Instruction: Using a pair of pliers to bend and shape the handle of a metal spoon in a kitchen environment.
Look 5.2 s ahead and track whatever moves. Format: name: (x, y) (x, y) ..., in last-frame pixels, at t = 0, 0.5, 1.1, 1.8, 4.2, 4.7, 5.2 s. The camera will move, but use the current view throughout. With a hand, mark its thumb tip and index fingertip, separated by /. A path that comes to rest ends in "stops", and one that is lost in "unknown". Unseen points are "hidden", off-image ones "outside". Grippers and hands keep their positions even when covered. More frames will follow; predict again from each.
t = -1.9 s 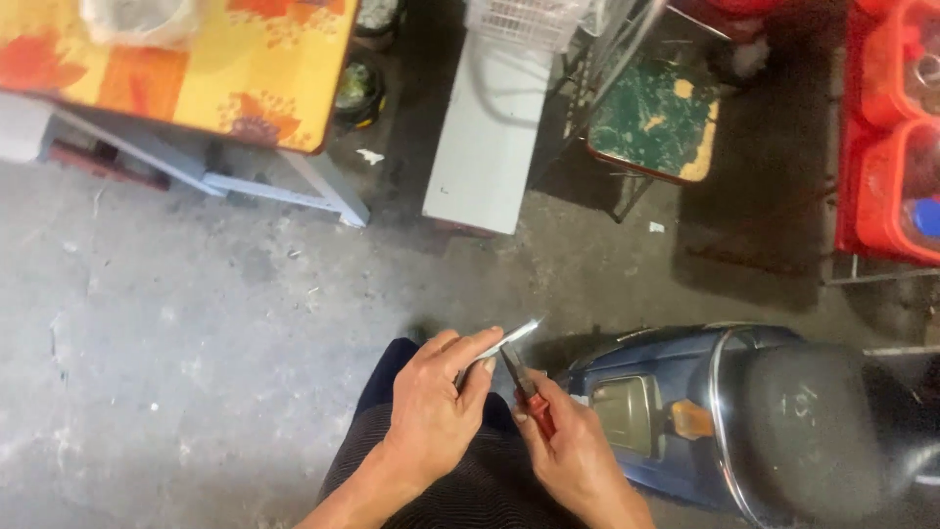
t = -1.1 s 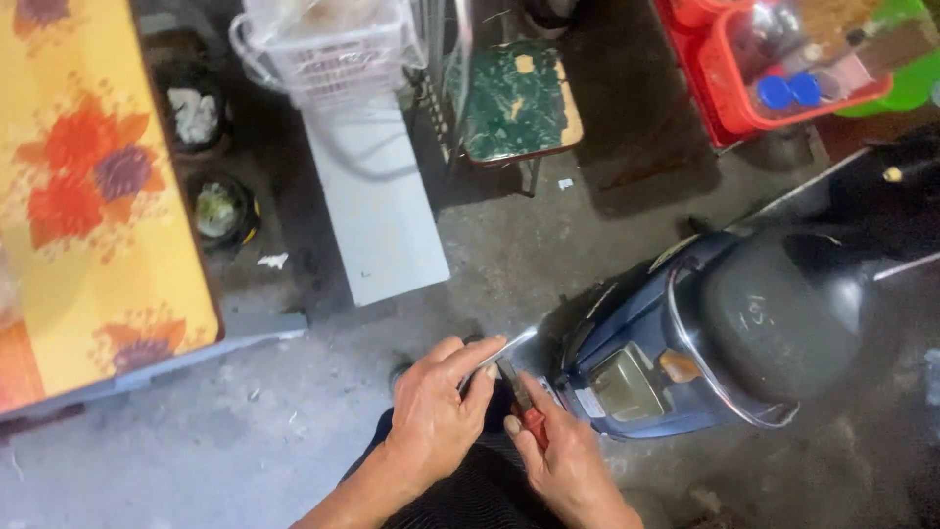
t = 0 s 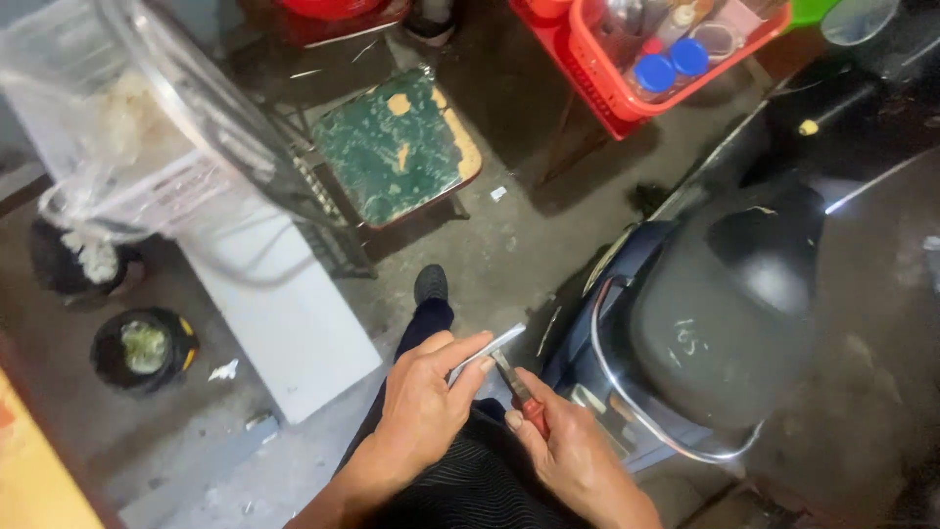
metal soup spoon: (488, 350) (507, 163) (558, 71) outside hidden hidden hidden
red-handled pliers: (523, 395) (530, 231) (570, 135) (624, 104) hidden hidden hidden
left hand: (484, 360)/(491, 340) (496, 167)/(510, 166) (544, 75)/(544, 81) (617, 13)/outside unknown
right hand: (511, 415)/(501, 382) (516, 239)/(515, 214) (556, 135)/(551, 138) (616, 111)/(614, 94) unknown

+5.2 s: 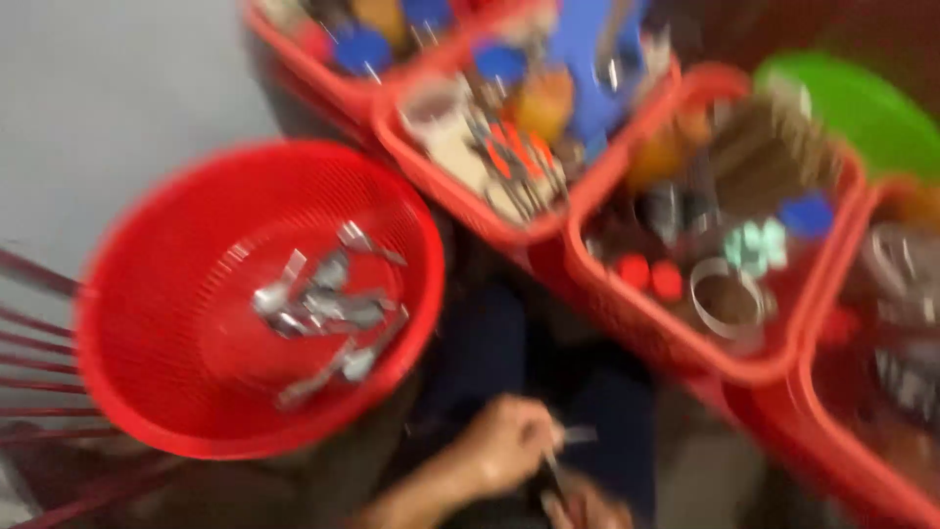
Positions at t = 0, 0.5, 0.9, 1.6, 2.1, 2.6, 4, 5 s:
metal soup spoon: hidden (523, 376) (531, 377) (550, 422) (521, 420) (528, 404) (566, 435) (716, 389)
red-handled pliers: hidden (576, 443) (585, 435) (615, 408) (616, 419) (618, 454) (636, 455) (721, 503)
left hand: (555, 431)/(549, 450) (525, 387)/(532, 388) (536, 391)/(540, 394) (549, 436)/(532, 442) (486, 403)/(487, 397) (500, 386)/(517, 355) (544, 423)/(553, 438) (703, 374)/(718, 371)
right hand: (546, 494)/(546, 471) (551, 451)/(554, 424) (559, 446)/(558, 414) (577, 415)/(588, 386) (582, 422)/(597, 394) (570, 468)/(587, 423) (610, 450)/(611, 429) (694, 520)/(748, 490)

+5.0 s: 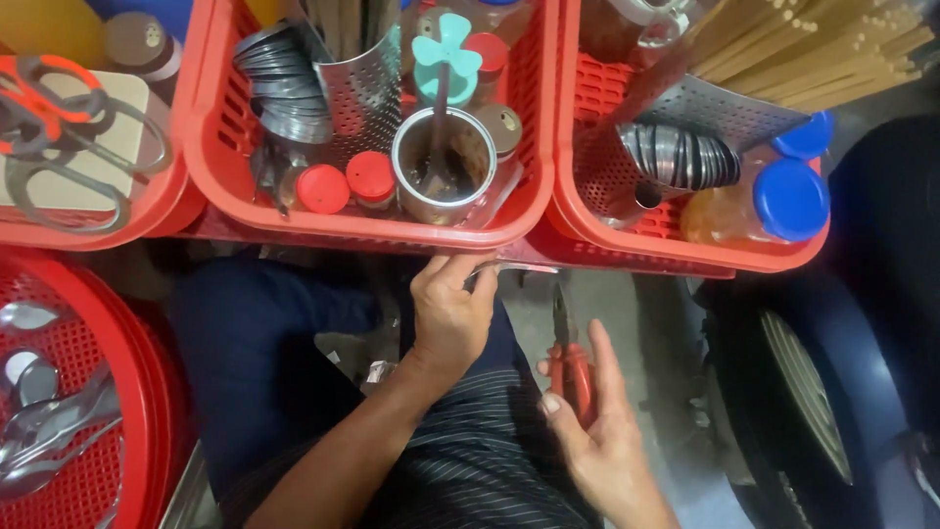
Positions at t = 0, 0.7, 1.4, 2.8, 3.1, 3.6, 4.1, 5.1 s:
metal soup spoon: (507, 266) (512, 256) (541, 259) (559, 258) (564, 257) (589, 254) stops
red-handled pliers: (568, 360) (561, 340) (578, 331) (569, 315) (607, 310) (603, 298) (581, 307) (583, 297)
left hand: (489, 257)/(499, 246) (485, 250)/(495, 234) (501, 256)/(523, 245) (520, 281)/(538, 256) (522, 283)/(537, 260) (544, 259)/(560, 252) stops
right hand: (548, 398)/(589, 327) (555, 380)/(562, 301) (565, 354)/(590, 304) (568, 340)/(583, 280) (598, 345)/(621, 279) (603, 337)/(612, 260) (585, 326)/(585, 264) (594, 343)/(592, 277)

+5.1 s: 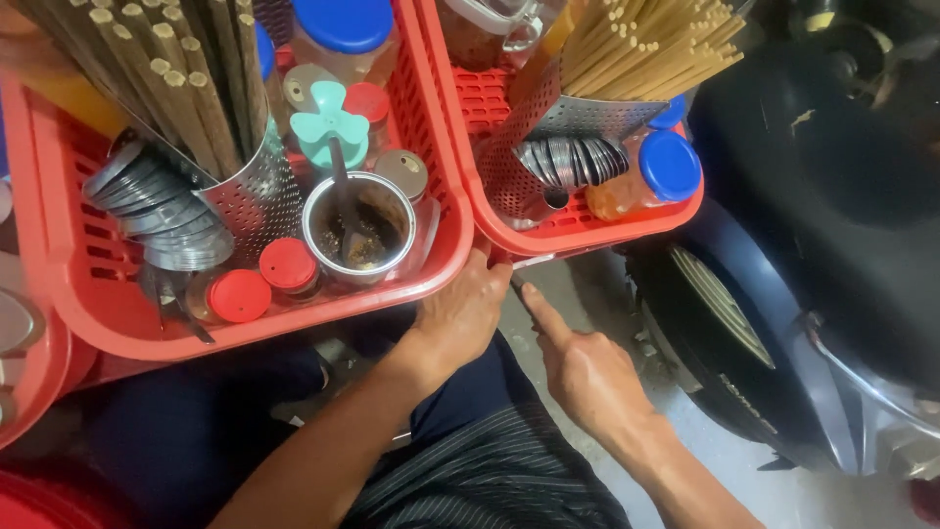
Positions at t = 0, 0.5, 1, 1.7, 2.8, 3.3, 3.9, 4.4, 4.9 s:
metal soup spoon: (520, 263) (522, 257) (520, 262) hidden (490, 469) (516, 493) (529, 424) (552, 409) (554, 375)
red-handled pliers: (527, 303) (567, 278) (554, 293) (548, 298) (548, 402) (590, 399) (602, 370) (655, 362) (574, 373)
left hand: (483, 280)/(498, 266) (488, 283)/(499, 264) (486, 282)/(496, 270) (491, 280)/(499, 273) (474, 491)/(498, 456) (491, 457)/(518, 491) (497, 433)/(500, 453) (517, 411)/(514, 402) (538, 356)/(534, 347)
right hand: (549, 342)/(529, 282) (573, 323)/(559, 267) (559, 317)/(542, 261) (551, 324)/(532, 266) (513, 467)/(549, 325) (552, 456)/(593, 322) (576, 425)/(615, 310) (611, 400)/(658, 304) (551, 410)/(596, 329)

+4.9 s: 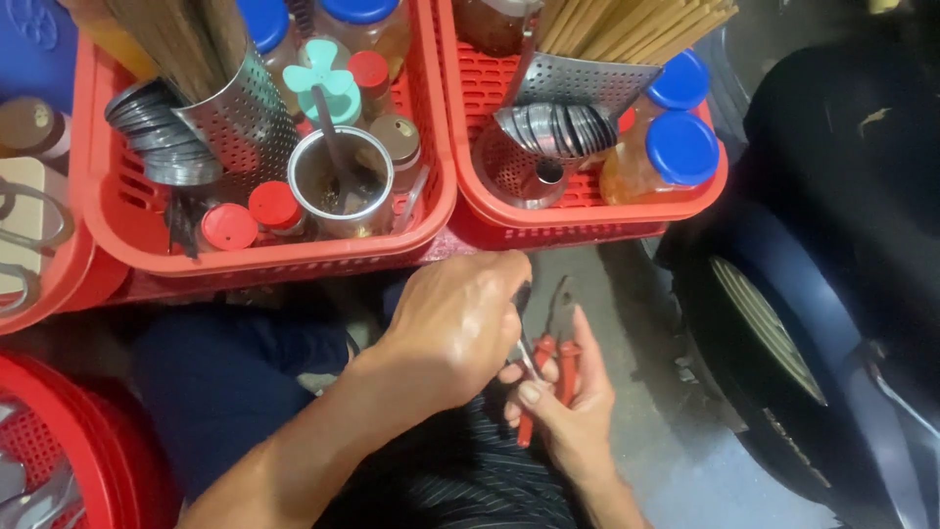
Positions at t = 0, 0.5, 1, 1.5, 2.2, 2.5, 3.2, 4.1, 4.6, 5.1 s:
metal soup spoon: (523, 345) (498, 318) (551, 325) (530, 319) (534, 243) (535, 235) (535, 237) (536, 235) (535, 237) (523, 240)
red-handled pliers: (554, 353) (574, 334) (598, 337) (625, 296) (647, 256) (571, 321) (541, 295) (520, 291) (520, 290) (511, 296)
left hand: (497, 315)/(495, 307) (464, 310)/(472, 312) (523, 332)/(521, 335) (494, 349)/(488, 361) (478, 257)/(478, 265) (478, 250)/(479, 256) (488, 248)/(494, 249) (489, 259)/(495, 251) (486, 255)/(496, 247) (481, 251)/(491, 241)
right hand: (522, 386)/(585, 312) (552, 344)/(599, 294) (546, 363)/(632, 302) (580, 303)/(659, 248) (611, 255)/(708, 237) (557, 334)/(593, 283) (537, 326)/(530, 260) (521, 318)/(512, 251) (521, 320)/(516, 253) (520, 329)/(515, 261)

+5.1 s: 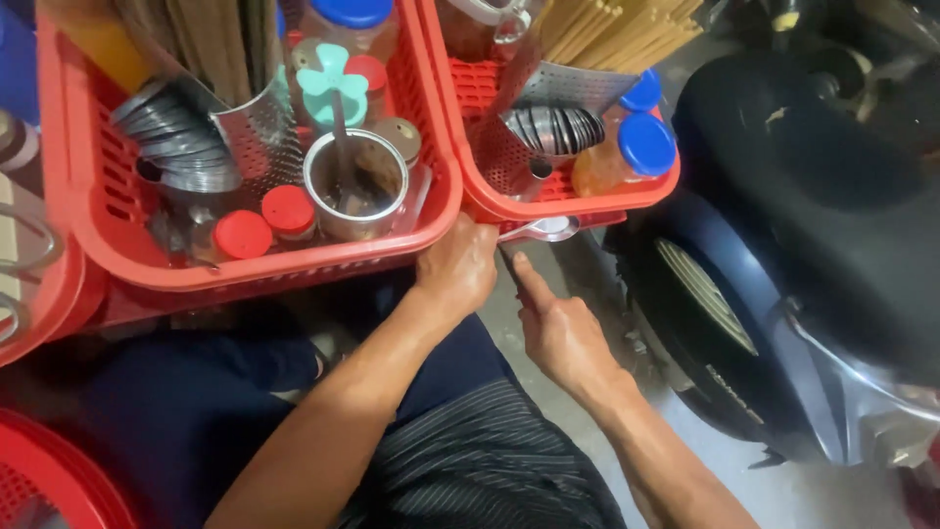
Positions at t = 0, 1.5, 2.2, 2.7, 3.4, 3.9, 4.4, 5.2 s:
metal soup spoon: (523, 231) (533, 229) (528, 225) (516, 292) (439, 357) (393, 373) (327, 452) (252, 487)
red-handled pliers: (517, 284) (529, 275) (548, 269) (601, 349) (510, 341) (457, 352) (380, 423) (377, 440)
left hand: (484, 243)/(491, 233) (485, 246)/(494, 235) (482, 247)/(492, 239) (446, 297)/(461, 292) (410, 342)/(414, 349) (192, 371)/(193, 352) (313, 420)/(337, 420) (227, 441)/(262, 445)
right hand: (528, 313)/(519, 250) (533, 302)/(525, 242) (546, 295)/(538, 233) (567, 367)/(629, 314) (479, 376)/(527, 282) (429, 389)/(469, 284) (372, 456)/(346, 356) (359, 458)/(329, 406)

